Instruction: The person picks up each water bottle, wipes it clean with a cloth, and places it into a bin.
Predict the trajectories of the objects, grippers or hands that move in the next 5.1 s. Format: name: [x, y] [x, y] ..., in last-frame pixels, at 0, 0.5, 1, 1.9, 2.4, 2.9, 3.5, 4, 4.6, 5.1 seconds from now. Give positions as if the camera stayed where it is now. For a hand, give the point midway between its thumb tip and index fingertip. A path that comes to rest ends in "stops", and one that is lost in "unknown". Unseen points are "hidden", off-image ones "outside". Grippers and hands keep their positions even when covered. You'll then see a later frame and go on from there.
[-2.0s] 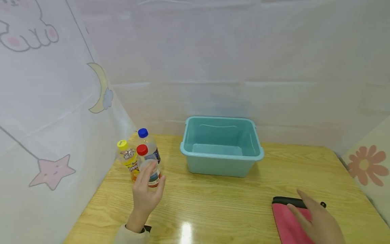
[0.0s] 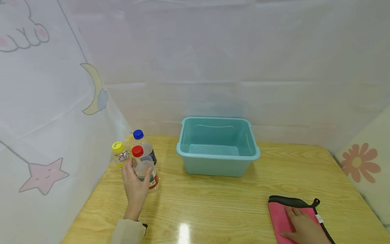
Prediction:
clear bottle with red cap: [144, 169] [147, 170] [152, 172] [163, 176] [168, 174] [175, 175] [180, 178] [187, 182] [196, 188] [204, 191]
pink cloth with black trim: [294, 220] [294, 219] [295, 219] [293, 217] [288, 214] [286, 210] [279, 204] [274, 201] [270, 195] [265, 193]
left hand: [144, 164] [146, 166] [152, 167] [164, 170] [169, 169] [176, 170] [181, 172] [189, 177] [199, 183] [208, 186]
right hand: [287, 223] [288, 220] [293, 215] [298, 213] [292, 207] [292, 202] [286, 197] [283, 195] [281, 192] [277, 188]

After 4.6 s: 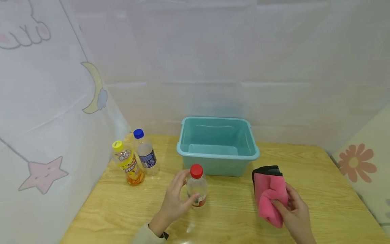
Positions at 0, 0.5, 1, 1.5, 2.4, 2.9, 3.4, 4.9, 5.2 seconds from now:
clear bottle with red cap: [197, 187] [205, 190] [212, 193] [216, 194] stops
pink cloth with black trim: [270, 195] [265, 192] [260, 190] [256, 191] [242, 195] [239, 197] [235, 199] [235, 204] [239, 203]
left hand: [200, 182] [208, 185] [216, 187] [220, 189] stops
right hand: [280, 191] [276, 188] [271, 188] [266, 188] [250, 192] [245, 193] [240, 195] [238, 197] [244, 196]

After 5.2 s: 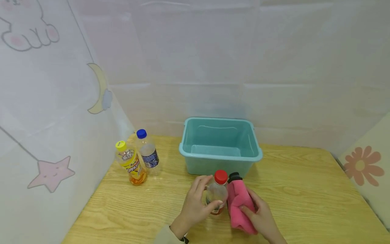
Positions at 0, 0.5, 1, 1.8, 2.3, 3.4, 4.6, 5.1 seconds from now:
pink cloth with black trim: [241, 204] [243, 200] [242, 198] [238, 198] [235, 200] [233, 211] [238, 208] [242, 205]
right hand: [246, 197] [250, 194] [249, 193] [244, 191] [241, 192] [236, 199] [242, 197] [248, 193]

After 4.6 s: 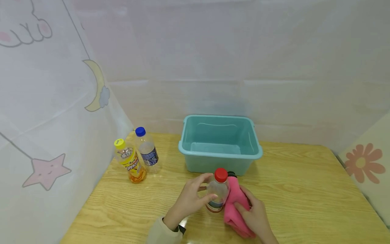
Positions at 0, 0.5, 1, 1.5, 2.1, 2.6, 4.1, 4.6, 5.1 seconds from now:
pink cloth with black trim: [237, 206] [241, 203] [245, 199] [243, 196] [240, 196] [237, 198] [236, 214] [237, 212] [242, 207]
right hand: [241, 195] [246, 191] [252, 188] [249, 186] [243, 185] [240, 187] [237, 199] [239, 199] [246, 196]

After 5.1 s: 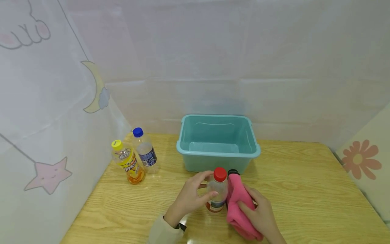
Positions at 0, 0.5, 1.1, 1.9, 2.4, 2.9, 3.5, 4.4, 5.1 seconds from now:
pink cloth with black trim: [240, 205] [244, 200] [244, 195] [236, 195] [236, 198] [236, 203] [234, 209] [237, 210] [238, 206]
right hand: [244, 194] [248, 189] [250, 185] [239, 187] [238, 188] [238, 193] [236, 197] [237, 196] [241, 194]

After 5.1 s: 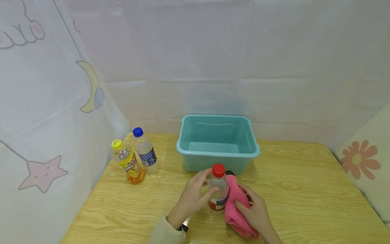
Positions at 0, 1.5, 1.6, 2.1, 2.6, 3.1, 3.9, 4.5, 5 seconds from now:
pink cloth with black trim: [238, 205] [252, 202] [252, 201] [253, 194] [245, 191] [236, 190] [232, 193] [232, 198] [231, 205]
right hand: [240, 193] [259, 189] [260, 189] [262, 183] [253, 181] [240, 180] [236, 182] [236, 186] [235, 192]

